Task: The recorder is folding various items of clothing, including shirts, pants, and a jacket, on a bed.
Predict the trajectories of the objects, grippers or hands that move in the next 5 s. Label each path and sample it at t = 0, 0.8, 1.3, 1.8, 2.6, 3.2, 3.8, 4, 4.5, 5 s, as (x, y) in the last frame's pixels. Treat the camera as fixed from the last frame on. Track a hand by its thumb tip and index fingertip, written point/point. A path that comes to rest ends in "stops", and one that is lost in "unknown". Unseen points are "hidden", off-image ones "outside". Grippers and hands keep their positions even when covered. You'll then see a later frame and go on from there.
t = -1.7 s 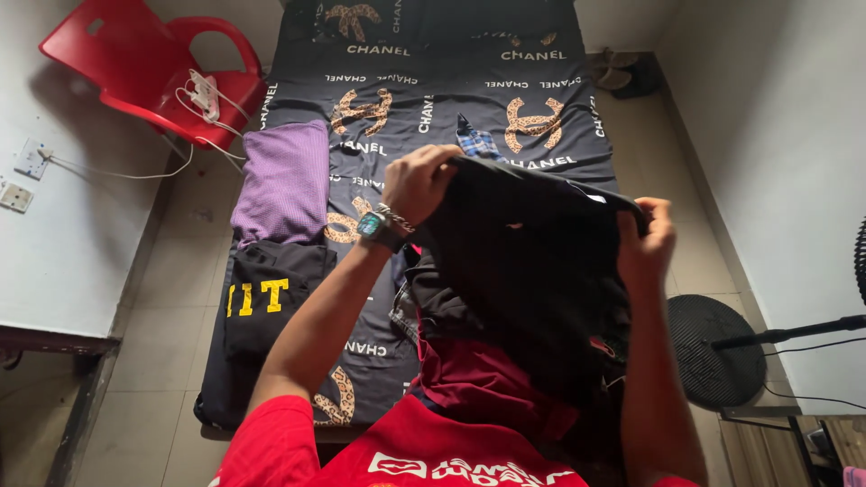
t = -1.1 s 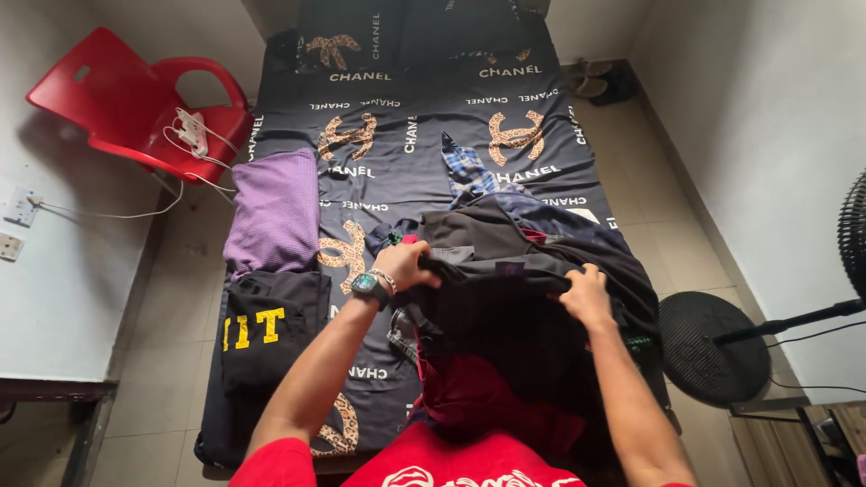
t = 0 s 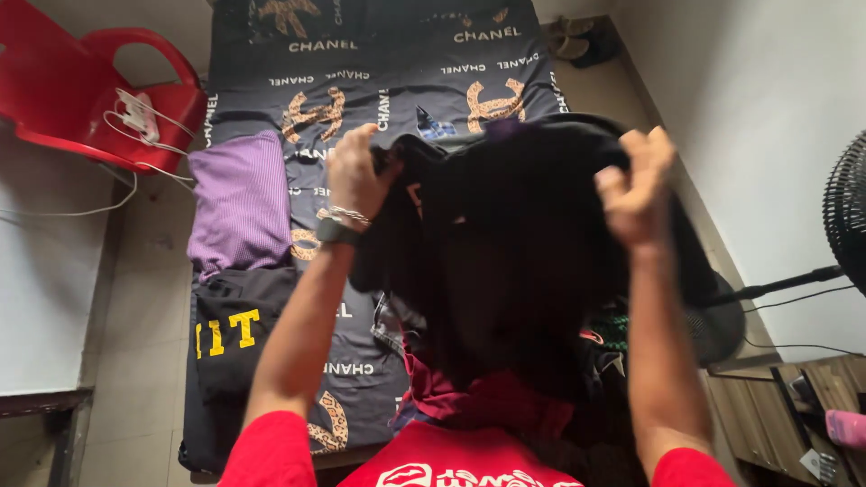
black polo shirt with white logo: (514, 243) (496, 276) (499, 268) (489, 287) (485, 284) (485, 278) (492, 275) stops
left hand: (404, 172)/(381, 143) (425, 316)/(413, 325) (404, 305)/(418, 317) (415, 345)/(404, 354) (367, 281)/(367, 299) (355, 268)/(357, 266) (366, 230)/(360, 231) (469, 271)/(475, 262) (476, 288)/(468, 258) (477, 312)/(465, 281)
right hand: (607, 178)/(627, 144) (571, 302)/(590, 307) (619, 266)/(601, 267) (530, 302)/(554, 276) (490, 308)/(510, 276) (491, 308)/(510, 277) (488, 308)/(508, 276) (487, 307)/(506, 277) (483, 307)/(503, 277) (540, 314)/(564, 292)

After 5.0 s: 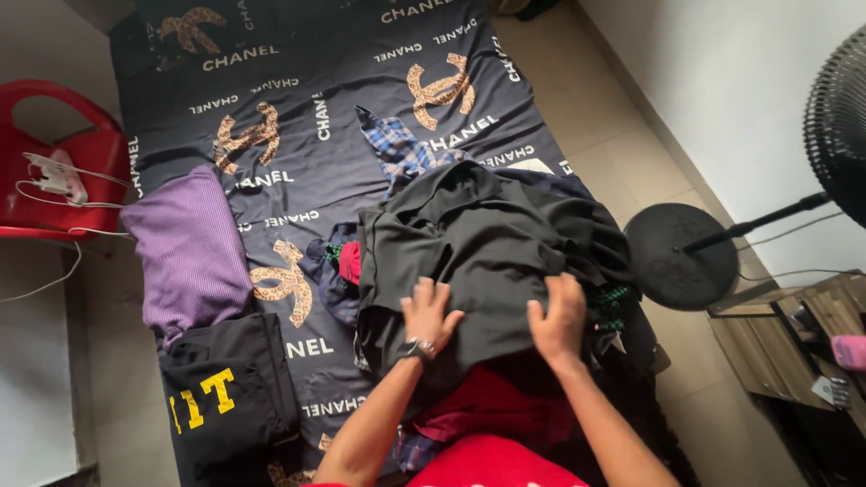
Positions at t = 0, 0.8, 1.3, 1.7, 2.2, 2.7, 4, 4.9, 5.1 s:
black polo shirt with white logo: (474, 273) (476, 291) (470, 298) (456, 308) (468, 315) (471, 297) (460, 296) (459, 304) (456, 313)
left hand: (460, 314)/(442, 284) (379, 354)/(393, 352) (385, 407)/(357, 391) (452, 388)/(448, 342) (476, 365)/(471, 318) (484, 354)/(477, 308) (490, 352)/(484, 312) (398, 385)/(395, 382) (396, 413)/(385, 411)
right hand: (524, 306)/(544, 278) (583, 313)/(576, 304) (569, 356)/(595, 342) (493, 368)/(503, 322) (533, 325)/(536, 324) (557, 234)/(558, 251) (471, 301)/(464, 284) (564, 350)/(568, 337) (567, 348)/(564, 351)

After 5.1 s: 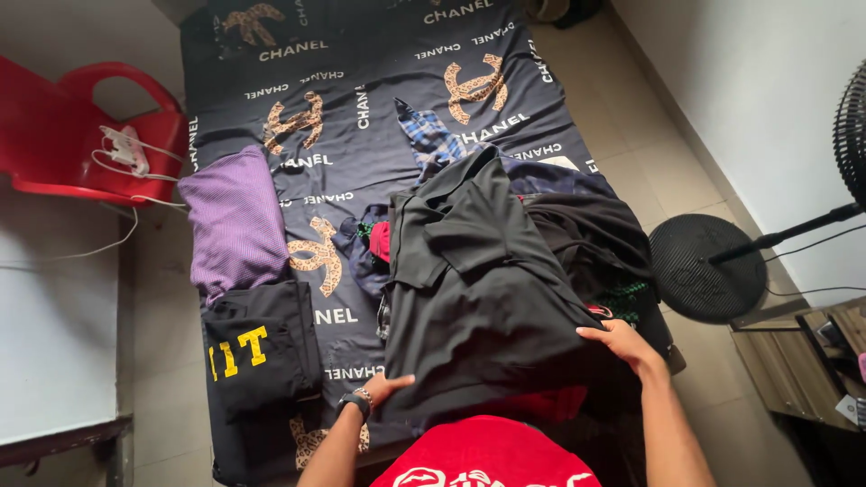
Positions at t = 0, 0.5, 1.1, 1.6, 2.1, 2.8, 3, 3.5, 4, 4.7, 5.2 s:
black polo shirt with white logo: (476, 291) (481, 277) (463, 224) (463, 227) (488, 247) (441, 272) (437, 268) (438, 270) (440, 267) (484, 270) (494, 272)
left hand: (411, 380)/(400, 379) (353, 299)/(371, 295) (454, 294)/(437, 261) (462, 299)/(458, 264) (486, 298)/(491, 272) (475, 368)/(468, 359) (427, 319)/(415, 329) (422, 311)/(415, 321) (424, 304)/(423, 308) (440, 277)/(463, 283) (465, 283)/(463, 272)
right hand: (582, 331)/(578, 335) (615, 256)/(589, 262) (540, 252)/(566, 242) (531, 233)/(536, 221) (594, 246)/(587, 237) (455, 332)/(450, 318) (455, 326)/(457, 315) (459, 343)/(432, 320) (465, 323)/(444, 296) (516, 289)/(498, 283) (544, 300)/(524, 294)

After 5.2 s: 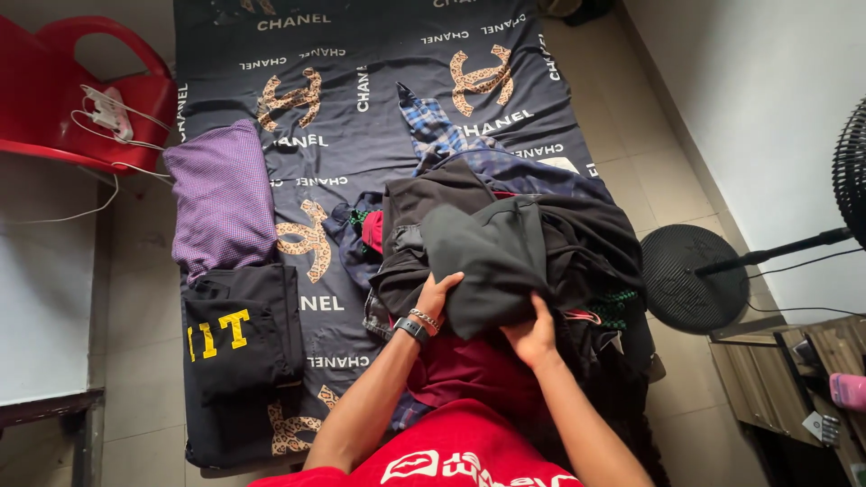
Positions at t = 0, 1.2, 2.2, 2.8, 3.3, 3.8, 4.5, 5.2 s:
black polo shirt with white logo: (487, 264) (477, 298) (241, 334) (248, 328) (238, 327) (200, 326) (220, 328) (220, 328)
black shorts with red and green stripe: (566, 277) (566, 277) (566, 277) (566, 277) (566, 277) (566, 277) (566, 277) (430, 316)
left hand: (457, 273)/(456, 262) (432, 291)/(454, 299) (216, 362)/(217, 339) (240, 366)/(215, 355) (229, 348)/(214, 358) (183, 344)/(196, 347) (212, 335)/(202, 323) (460, 337)/(451, 296)
right hand: (534, 294)/(515, 287) (507, 304)/(497, 312) (277, 334)/(292, 321) (298, 345)/(318, 332) (256, 333)/(293, 311) (230, 336)/(256, 307) (350, 323)/(356, 309) (470, 288)/(481, 285)

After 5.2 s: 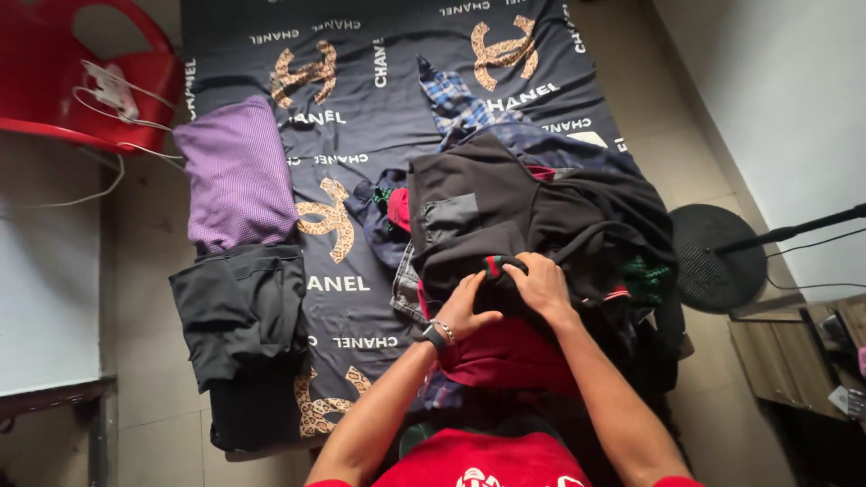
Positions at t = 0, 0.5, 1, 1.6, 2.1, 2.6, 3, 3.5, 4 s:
black shorts with red and green stripe: (528, 271) (508, 252) (464, 185) (511, 144) (508, 231) (489, 235) (513, 127) (488, 229) (499, 251)
left hand: (496, 316)/(485, 275) (472, 242)/(480, 224) (481, 241)/(432, 199) (428, 201)/(446, 163) (482, 292)/(484, 272) (430, 215)/(432, 210) (416, 134)/(442, 80) (445, 293)/(450, 284) (438, 213)/(435, 207)
right hand: (506, 266)/(516, 263) (515, 279)/(518, 217) (518, 169)/(510, 146) (600, 149)/(610, 112) (542, 317)/(540, 266) (594, 195)/(582, 183) (627, 129)/(672, 100) (574, 276)/(562, 264) (630, 205)/(636, 186)

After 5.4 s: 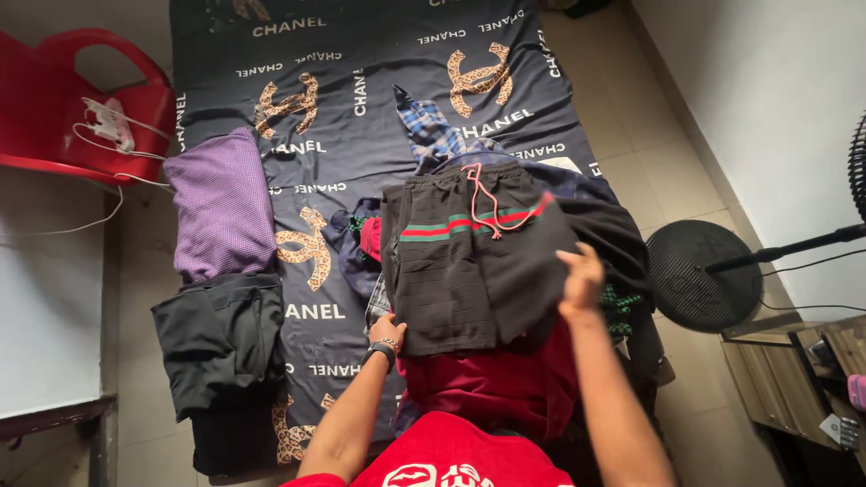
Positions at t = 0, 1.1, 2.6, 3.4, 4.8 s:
black shorts with red and green stripe: (470, 257) (447, 254) (484, 268) (466, 283) (312, 302)
left hand: (405, 323)/(391, 313) (422, 317)/(424, 320) (438, 262)/(434, 265) (418, 303)/(419, 317) (341, 368)/(345, 369)
right hand: (566, 255)/(563, 248) (479, 320)/(461, 304) (488, 296)/(507, 272) (480, 326)/(491, 291) (351, 290)/(351, 285)

